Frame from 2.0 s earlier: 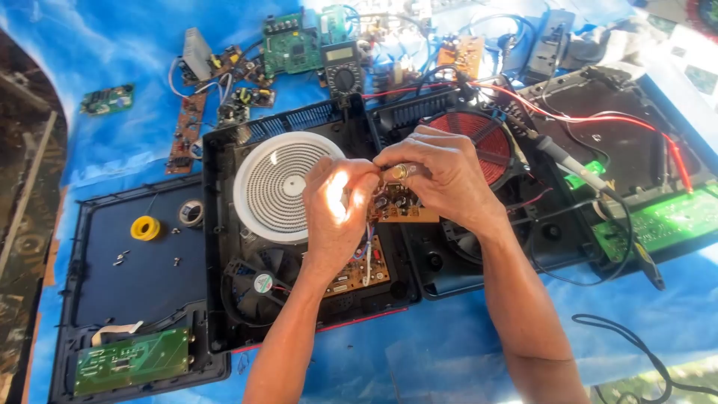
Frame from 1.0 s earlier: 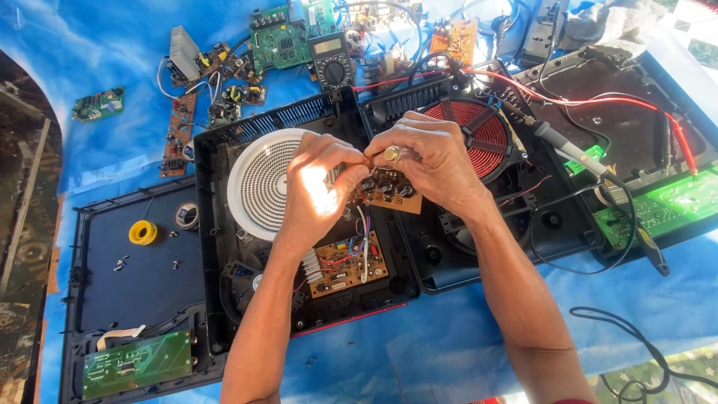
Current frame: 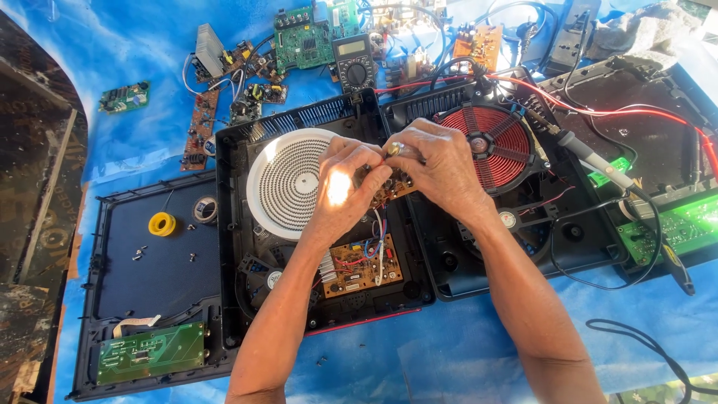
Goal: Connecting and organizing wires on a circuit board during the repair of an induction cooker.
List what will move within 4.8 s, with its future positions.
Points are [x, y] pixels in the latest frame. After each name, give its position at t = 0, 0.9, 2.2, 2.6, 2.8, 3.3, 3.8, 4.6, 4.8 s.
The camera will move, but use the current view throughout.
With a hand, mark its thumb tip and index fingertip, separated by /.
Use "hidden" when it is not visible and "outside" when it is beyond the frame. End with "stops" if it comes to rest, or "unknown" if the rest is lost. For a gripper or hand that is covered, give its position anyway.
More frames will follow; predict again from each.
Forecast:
brown circuit board with potentiometers and wires: [389, 185] [384, 196] [369, 193] [385, 182] [382, 193] [378, 196] [380, 190] stops
clear-handled tester screwdriver: [399, 150] [404, 160] [383, 162] [409, 146] [412, 148] [389, 170] [389, 152] [407, 147] [406, 147]
left hand: [393, 164]/[385, 173] [363, 147]/[369, 163] [353, 151]/[356, 167] [372, 158]/[378, 168] [372, 158]/[376, 166] [361, 163]/[371, 175] [359, 158]/[367, 162] [364, 158]/[370, 162] [366, 161]/[372, 166]
right hand: [388, 154]/[383, 147] [377, 157]/[372, 161] [369, 152]/[364, 149] [381, 149]/[378, 153] [382, 160]/[381, 157] [382, 156]/[377, 163] [378, 148]/[377, 151] [382, 160]/[382, 154] [381, 163]/[382, 157]

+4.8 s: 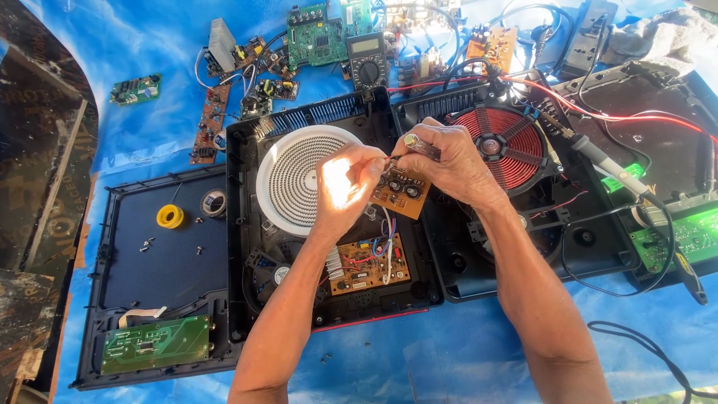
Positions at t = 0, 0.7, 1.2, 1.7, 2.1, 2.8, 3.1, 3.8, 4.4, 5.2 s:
brown circuit board with potentiometers and wires: [396, 190] [401, 195] [395, 194] [399, 191] [398, 198] [402, 205] [403, 206] [398, 195] [389, 187] [387, 193]
clear-handled tester screwdriver: [422, 146] [423, 141] [420, 147] [428, 144] [418, 151] [438, 138] [431, 157] [427, 140] [416, 126] [419, 138]
left hand: [380, 158]/[387, 164] [396, 168]/[398, 162] [386, 157]/[392, 155] [394, 157]/[395, 153] [396, 163]/[397, 160] [409, 168]/[412, 170] [400, 162]/[406, 168] [408, 160]/[408, 158] [392, 153]/[400, 160] [396, 154]/[403, 165]
right hand: [395, 161]/[397, 155] [395, 162]/[397, 155] [394, 162]/[398, 157] [391, 164]/[399, 155] [388, 177]/[393, 155] [399, 152]/[402, 148] [410, 186]/[423, 178] [394, 150]/[400, 150] [388, 130]/[399, 139] [387, 141]/[391, 149]

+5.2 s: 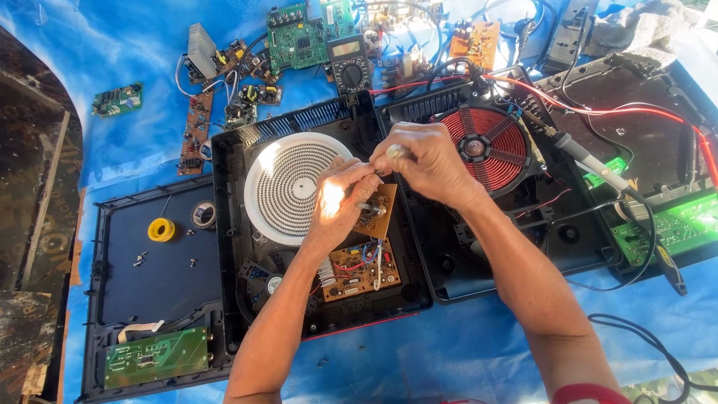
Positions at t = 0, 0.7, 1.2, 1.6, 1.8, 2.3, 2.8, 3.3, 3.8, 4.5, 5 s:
brown circuit board with potentiometers and wires: [371, 209] [364, 205] [362, 206] [359, 200] [359, 200] [365, 206] [370, 214] stops
clear-handled tester screwdriver: [399, 154] [437, 135] [403, 168] [385, 133] [408, 127] [405, 186] [406, 187] [406, 190] [405, 191] [413, 196] [424, 206]
left hand: [378, 170]/[386, 179] [367, 166]/[378, 161] [360, 166]/[372, 159] [360, 162]/[372, 155] [365, 166]/[377, 160] [368, 171]/[374, 165] [376, 179]/[377, 176] stops
right hand: [368, 158]/[373, 165] [445, 120]/[417, 134] [401, 192]/[392, 172] [412, 165]/[392, 141] [425, 141]/[397, 159] [408, 189]/[388, 155] [415, 192]/[384, 162] [409, 193]/[378, 162] [404, 196]/[373, 164] stops

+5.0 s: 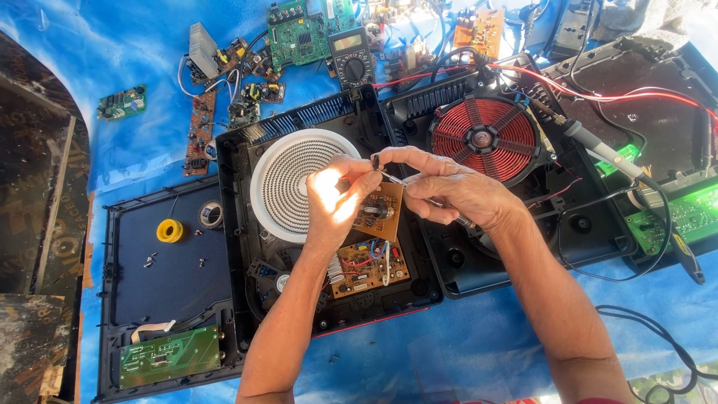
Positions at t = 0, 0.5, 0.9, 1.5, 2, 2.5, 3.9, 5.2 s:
clear-handled tester screwdriver: [430, 200] [426, 200] [428, 201] [422, 202] [427, 203] [422, 203] [431, 208] [409, 212]
right hand: [410, 192]/[377, 156] [410, 190]/[377, 154] [413, 192]/[380, 155] [410, 190]/[375, 150] [412, 192]/[378, 152] [406, 189]/[377, 153] [411, 198]/[381, 158] [396, 188]/[377, 153]

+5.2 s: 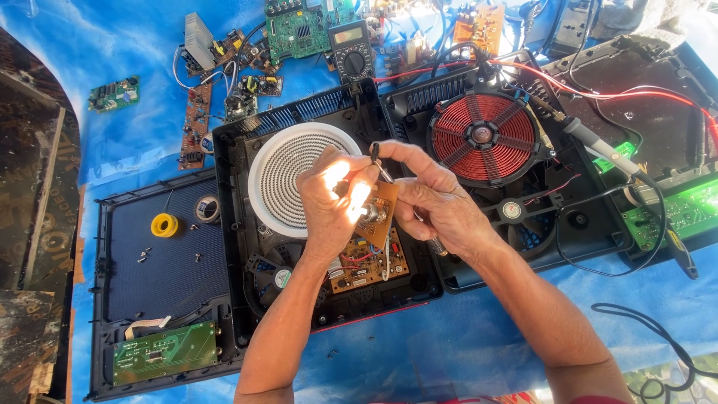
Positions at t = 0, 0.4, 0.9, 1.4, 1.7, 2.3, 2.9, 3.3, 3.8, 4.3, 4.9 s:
brown circuit board with potentiometers and wires: [372, 212] [379, 211] [391, 203] [374, 199] [369, 192] [383, 188] [378, 193] [384, 188] [391, 182] [395, 186] [393, 193]
clear-handled tester screwdriver: [411, 206] [405, 183] [410, 172] [394, 163] [387, 158] [392, 154] [384, 160] [383, 155] [396, 156] [402, 156] [409, 156]
left hand: [374, 164]/[373, 166] [378, 171]/[377, 172] [381, 163]/[388, 167] [367, 162]/[376, 167] [355, 159]/[369, 166] [371, 145]/[371, 148] [363, 151]/[366, 149] [368, 157]/[368, 159] [375, 156]/[379, 159] [389, 151]/[389, 158] [389, 153]/[389, 162]
right hand: [398, 183]/[378, 147] [409, 184]/[384, 153] [417, 184]/[397, 142] [406, 171]/[379, 144] [397, 164]/[372, 141] [401, 162]/[380, 134] [392, 170]/[371, 133] [385, 159]/[365, 126] [401, 161]/[379, 138] [419, 154]/[395, 133] [423, 162]/[401, 141]

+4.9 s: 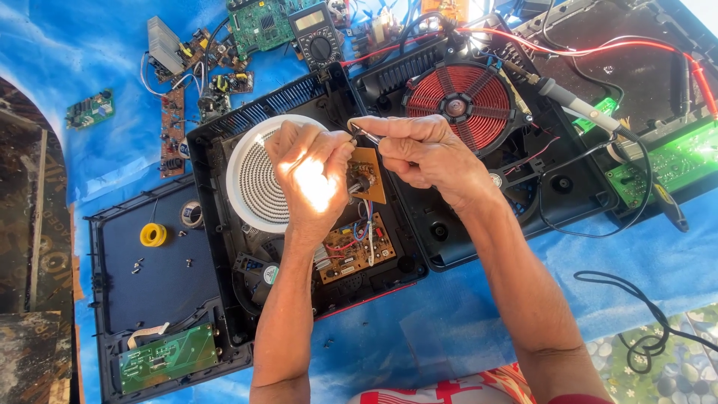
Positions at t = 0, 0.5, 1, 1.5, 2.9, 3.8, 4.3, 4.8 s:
brown circuit board with potentiometers and wires: [358, 177] [365, 179] [363, 179] [363, 180] [340, 215] [349, 229] [354, 233] [355, 229]
clear-handled tester screwdriver: [371, 138] [377, 149] [376, 150] [374, 141] hidden [363, 187] [372, 173] [378, 182]
left hand: [348, 136]/[352, 146] [353, 146]/[357, 147] [349, 143]/[361, 149] [352, 146]/[354, 150] [326, 187]/[339, 186] [338, 196]/[335, 206] [346, 198]/[345, 207] [337, 193]/[334, 208]
right hand: [386, 142]/[362, 123] [383, 154]/[357, 131] [391, 151]/[359, 130] [383, 142]/[356, 126] [384, 155]/[354, 146] [354, 188]/[344, 183] [349, 188]/[358, 200] [352, 182]/[360, 193]

